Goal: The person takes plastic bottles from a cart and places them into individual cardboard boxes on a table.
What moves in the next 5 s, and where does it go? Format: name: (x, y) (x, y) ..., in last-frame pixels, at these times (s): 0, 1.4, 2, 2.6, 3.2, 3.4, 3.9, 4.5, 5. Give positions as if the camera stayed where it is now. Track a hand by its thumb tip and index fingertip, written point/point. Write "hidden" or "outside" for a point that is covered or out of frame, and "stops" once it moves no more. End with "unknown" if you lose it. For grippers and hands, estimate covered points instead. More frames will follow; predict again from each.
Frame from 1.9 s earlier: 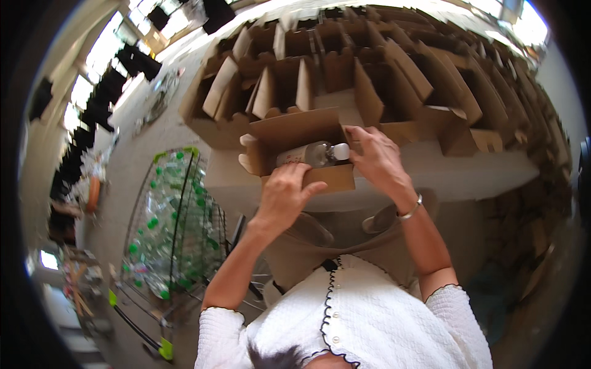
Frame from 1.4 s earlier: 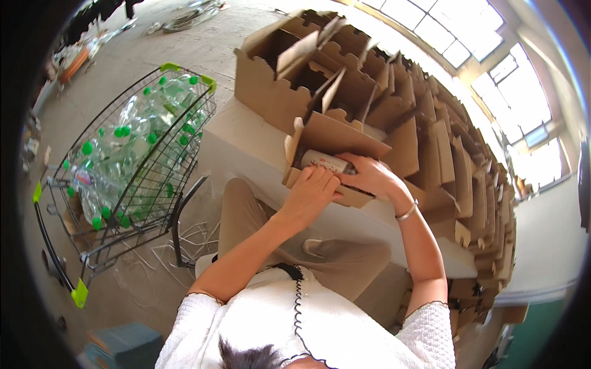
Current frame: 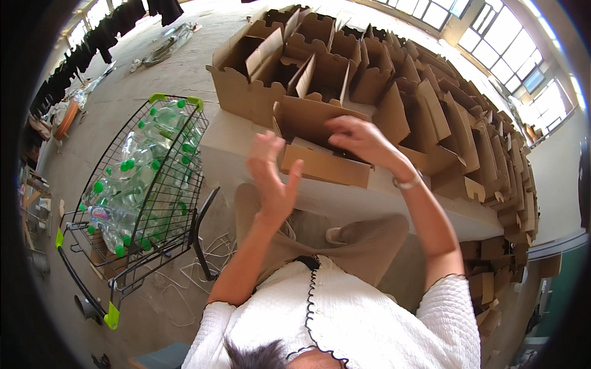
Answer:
brown cardboard box: (323, 146) (338, 146) (348, 139) (338, 141) (346, 129) (341, 134) (363, 171) (440, 174) (470, 152)
left hand: (302, 161)/(280, 138) (309, 148)/(295, 130) (291, 178)/(289, 171) (333, 190)/(337, 183) (328, 193)/(331, 190) (330, 200)/(330, 194) (348, 210)/(348, 199) (389, 206)/(393, 158) (368, 79)/(371, 76)
right hand: (334, 139)/(330, 125) (342, 190)/(353, 148) (354, 150)/(369, 114) (339, 143)/(346, 125) (343, 167)/(327, 124) (345, 171)/(328, 130) (372, 207)/(389, 159) (444, 213)/(447, 188) (476, 196)/(474, 177)

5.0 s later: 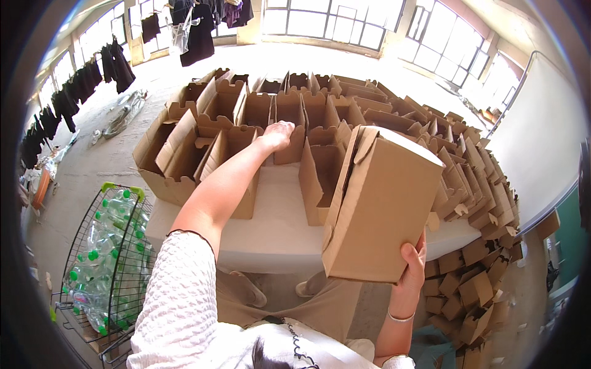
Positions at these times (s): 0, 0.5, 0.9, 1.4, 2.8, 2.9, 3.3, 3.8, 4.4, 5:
brown cardboard box: (380, 205) (377, 168) (317, 116) (291, 141) (284, 128) stops
brown cardboard box: (289, 129) (180, 80) (106, 239) (125, 246) (266, 283) (282, 295) (272, 261) (259, 235) (263, 234) (263, 226)
left hand: (285, 136)/(289, 130) (149, 139)/(151, 132) (130, 298)/(127, 293) (151, 301)/(151, 300) (224, 329)/(224, 324) (228, 328)/(230, 323) (213, 283)/(217, 281) (203, 229)/(209, 228) (220, 230)/(214, 215) (222, 233)/(208, 217)
right hand: (409, 244)/(409, 216) (412, 196)/(409, 175) (333, 106)/(338, 110) (277, 135)/(298, 112) (331, 258)/(353, 225) (351, 279)/(386, 240) (328, 291)/(340, 267) (282, 256)/(274, 248) (277, 270)/(273, 243) (288, 251)/(309, 217)

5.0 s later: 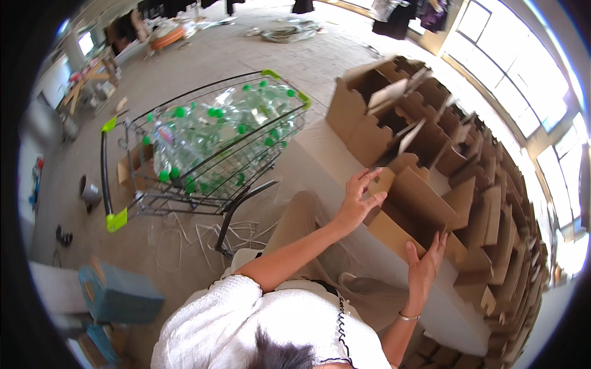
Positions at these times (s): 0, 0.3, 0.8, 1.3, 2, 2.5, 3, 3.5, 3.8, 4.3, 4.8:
brown cardboard box: (411, 212) (411, 208) (409, 209) (415, 212) (404, 208) (399, 205) (396, 202) (396, 196) (395, 200) (404, 207) (399, 208)
clear bottle with green cap: hidden hidden hidden (194, 115) (254, 115) (406, 153) (402, 193) (427, 182) (441, 175) stops
left hand: (379, 192)/(376, 171) (279, 157)/(274, 142) (185, 127)/(170, 120) (202, 121)/(196, 110) (255, 103)/(266, 94) (438, 212)/(449, 167) (398, 213)/(419, 195) (404, 205)/(418, 190) (372, 178)/(369, 156) (369, 254)/(360, 225) (371, 252)/(374, 239)
right hand: (408, 244)/(439, 232) (410, 234)/(433, 225) (414, 235)/(432, 225) (417, 236)/(434, 227) (401, 235)/(433, 222) (394, 230)/(442, 226) (392, 226)/(440, 228) (393, 226)/(440, 225) (395, 229)/(439, 227) (417, 253)/(445, 222) (409, 240)/(426, 212)

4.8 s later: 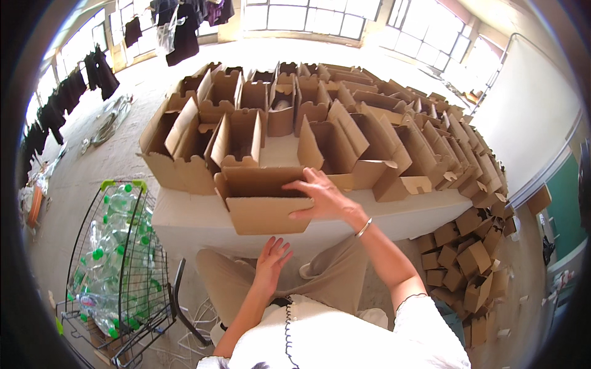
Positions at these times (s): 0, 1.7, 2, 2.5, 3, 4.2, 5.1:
brown cardboard box: (266, 200) (283, 139) stops
brown cardboard box: (328, 149) (328, 149) (328, 149) (330, 156) (332, 210) (279, 195) (288, 210)
left hand: (280, 250)/(277, 236) (271, 193)/(277, 189) (277, 176)/(278, 173) (283, 246)/(294, 235) (257, 233)/(252, 208) (268, 214)/(236, 181) (279, 233)/(249, 201)
right hand: (294, 217)/(285, 185) (303, 220)/(302, 200) (326, 212)/(333, 187) (315, 178)/(320, 173) (360, 245)/(349, 234) (317, 214)/(308, 207) (343, 223)/(318, 218)

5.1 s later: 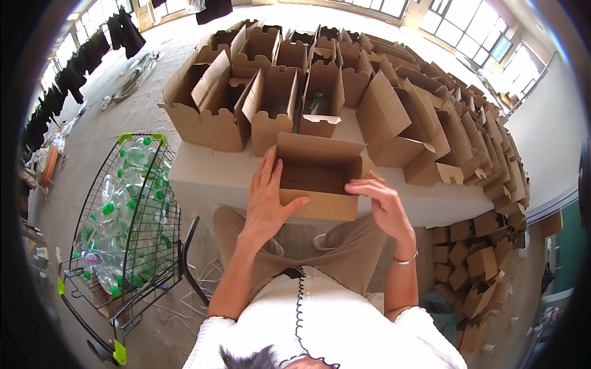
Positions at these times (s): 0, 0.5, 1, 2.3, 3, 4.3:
brown cardboard box: (319, 177) (313, 179) (314, 181) (312, 162) (314, 159) (324, 164)
left hand: (305, 200)/(277, 161) (302, 204)/(275, 160) (306, 197)/(277, 155) (303, 186)/(266, 145) (127, 218)/(109, 220) (110, 200)/(119, 193)
right hand: (373, 199)/(350, 190) (333, 166)/(322, 146) (323, 160)/(321, 148) (334, 184)/(338, 143) (341, 181)/(343, 143) (342, 185)/(351, 150)

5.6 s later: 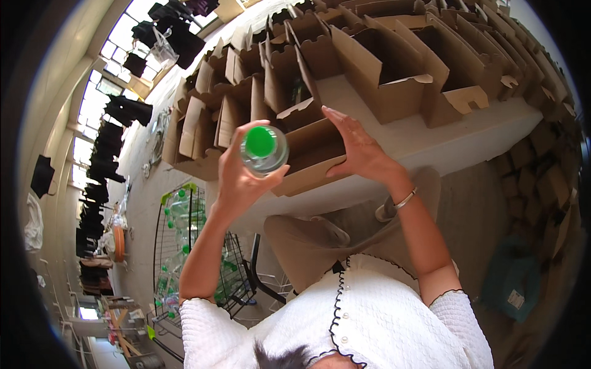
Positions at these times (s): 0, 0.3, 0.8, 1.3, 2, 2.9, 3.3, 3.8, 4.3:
brown cardboard box: (309, 157) (303, 167) (289, 171) (297, 169) (318, 157) (302, 174) (306, 171) (300, 177) (372, 172)
clear bottle with green cap: (264, 151) (305, 147) (310, 163) (297, 172) (297, 172) hidden hidden hidden hidden
left hand: (283, 167)/(267, 125) (308, 168)/(296, 140) (310, 175)/(302, 169) (270, 219)/(249, 209) (300, 199)/(282, 177) (292, 178)/(256, 153) (282, 189)/(266, 183) (329, 197)/(337, 186) (363, 210)/(373, 197)
right hand: (331, 170)/(326, 109) (331, 175)/(327, 111) (322, 182)/(312, 119) (329, 177)/(314, 120) (354, 119)/(360, 113) (341, 159)/(327, 144) (342, 182)/(313, 152) (338, 187)/(313, 155) (394, 209)/(409, 170)

